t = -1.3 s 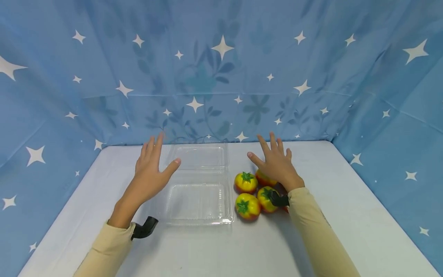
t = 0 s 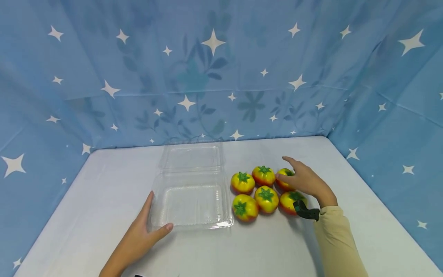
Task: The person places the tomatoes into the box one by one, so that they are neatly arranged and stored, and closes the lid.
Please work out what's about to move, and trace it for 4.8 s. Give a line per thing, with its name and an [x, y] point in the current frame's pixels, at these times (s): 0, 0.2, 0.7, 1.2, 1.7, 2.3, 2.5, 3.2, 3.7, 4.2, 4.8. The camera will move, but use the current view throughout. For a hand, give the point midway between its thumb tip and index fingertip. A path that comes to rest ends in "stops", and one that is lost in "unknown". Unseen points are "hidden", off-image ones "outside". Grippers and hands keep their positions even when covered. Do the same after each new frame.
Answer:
yellow-red tomato: [284, 178] [284, 178] [288, 177] [287, 167] [272, 160] [236, 161] [223, 163] [183, 179] [172, 188] [166, 190] [168, 190]
right hand: [283, 167] [282, 172] [286, 174] [286, 164] [273, 158] [236, 159] [222, 162] [183, 180] [173, 190] [168, 190] [169, 188]

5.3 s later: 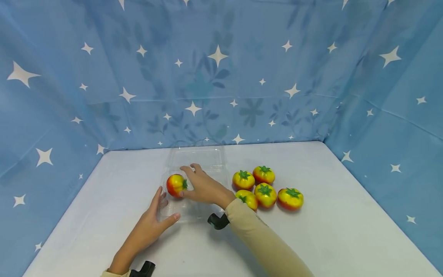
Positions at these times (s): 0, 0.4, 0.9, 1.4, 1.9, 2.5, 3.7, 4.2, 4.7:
yellow-red tomato: [290, 199] [290, 199] [290, 199] [290, 199] [290, 199] [290, 198] [295, 186] [291, 179] [276, 173]
right hand: [183, 182] [199, 180] [223, 178] [250, 178] [280, 175] [286, 197] [294, 188] [289, 179] [274, 173]

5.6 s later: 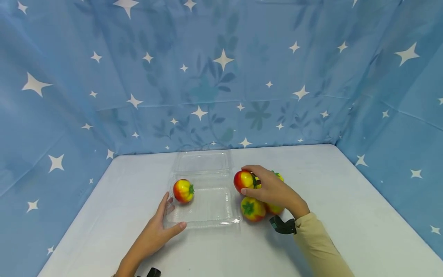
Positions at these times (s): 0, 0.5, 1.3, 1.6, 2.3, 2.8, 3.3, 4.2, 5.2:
yellow-red tomato: [245, 182] [221, 184] [187, 203] [183, 207] stops
right hand: [245, 180] [220, 183] [187, 202] [182, 207] [178, 208] [183, 206] [191, 197] [223, 173] [267, 167]

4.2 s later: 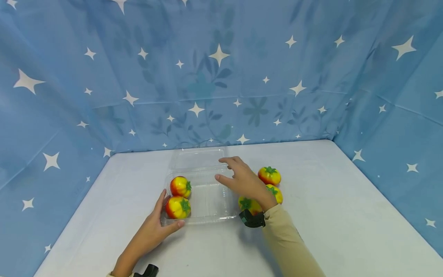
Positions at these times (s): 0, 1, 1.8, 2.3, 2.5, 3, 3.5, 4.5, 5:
yellow-red tomato: [269, 176] [269, 176] [266, 175] [267, 174] [268, 172] [267, 165] [258, 163] [238, 162] [220, 168]
right hand: [220, 169] [264, 163] [266, 171] [266, 174] [268, 172] [268, 164] [260, 161] [240, 160] [222, 167]

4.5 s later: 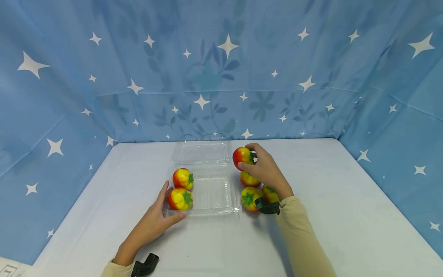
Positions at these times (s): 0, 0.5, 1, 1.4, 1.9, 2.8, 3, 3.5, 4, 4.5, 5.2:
yellow-red tomato: [243, 158] [224, 163] [209, 171] [204, 174] stops
right hand: [245, 156] [226, 162] [211, 170] [206, 173] [203, 176] [203, 177] [204, 177] [205, 173] [223, 170] [245, 168] [273, 175]

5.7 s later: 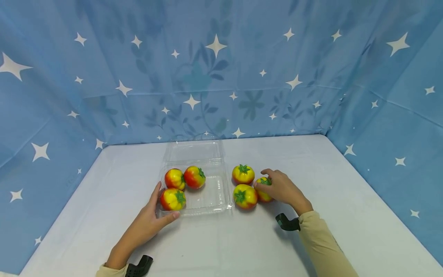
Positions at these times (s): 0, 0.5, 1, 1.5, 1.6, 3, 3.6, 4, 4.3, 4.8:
yellow-red tomato: [265, 189] [267, 188] [269, 182] [272, 173] [271, 170] [231, 171] [203, 185] [195, 192] stops
right hand: [262, 181] [262, 182] [265, 178] [268, 172] [268, 169] [230, 170] [203, 185] [195, 192] [193, 195] [193, 195]

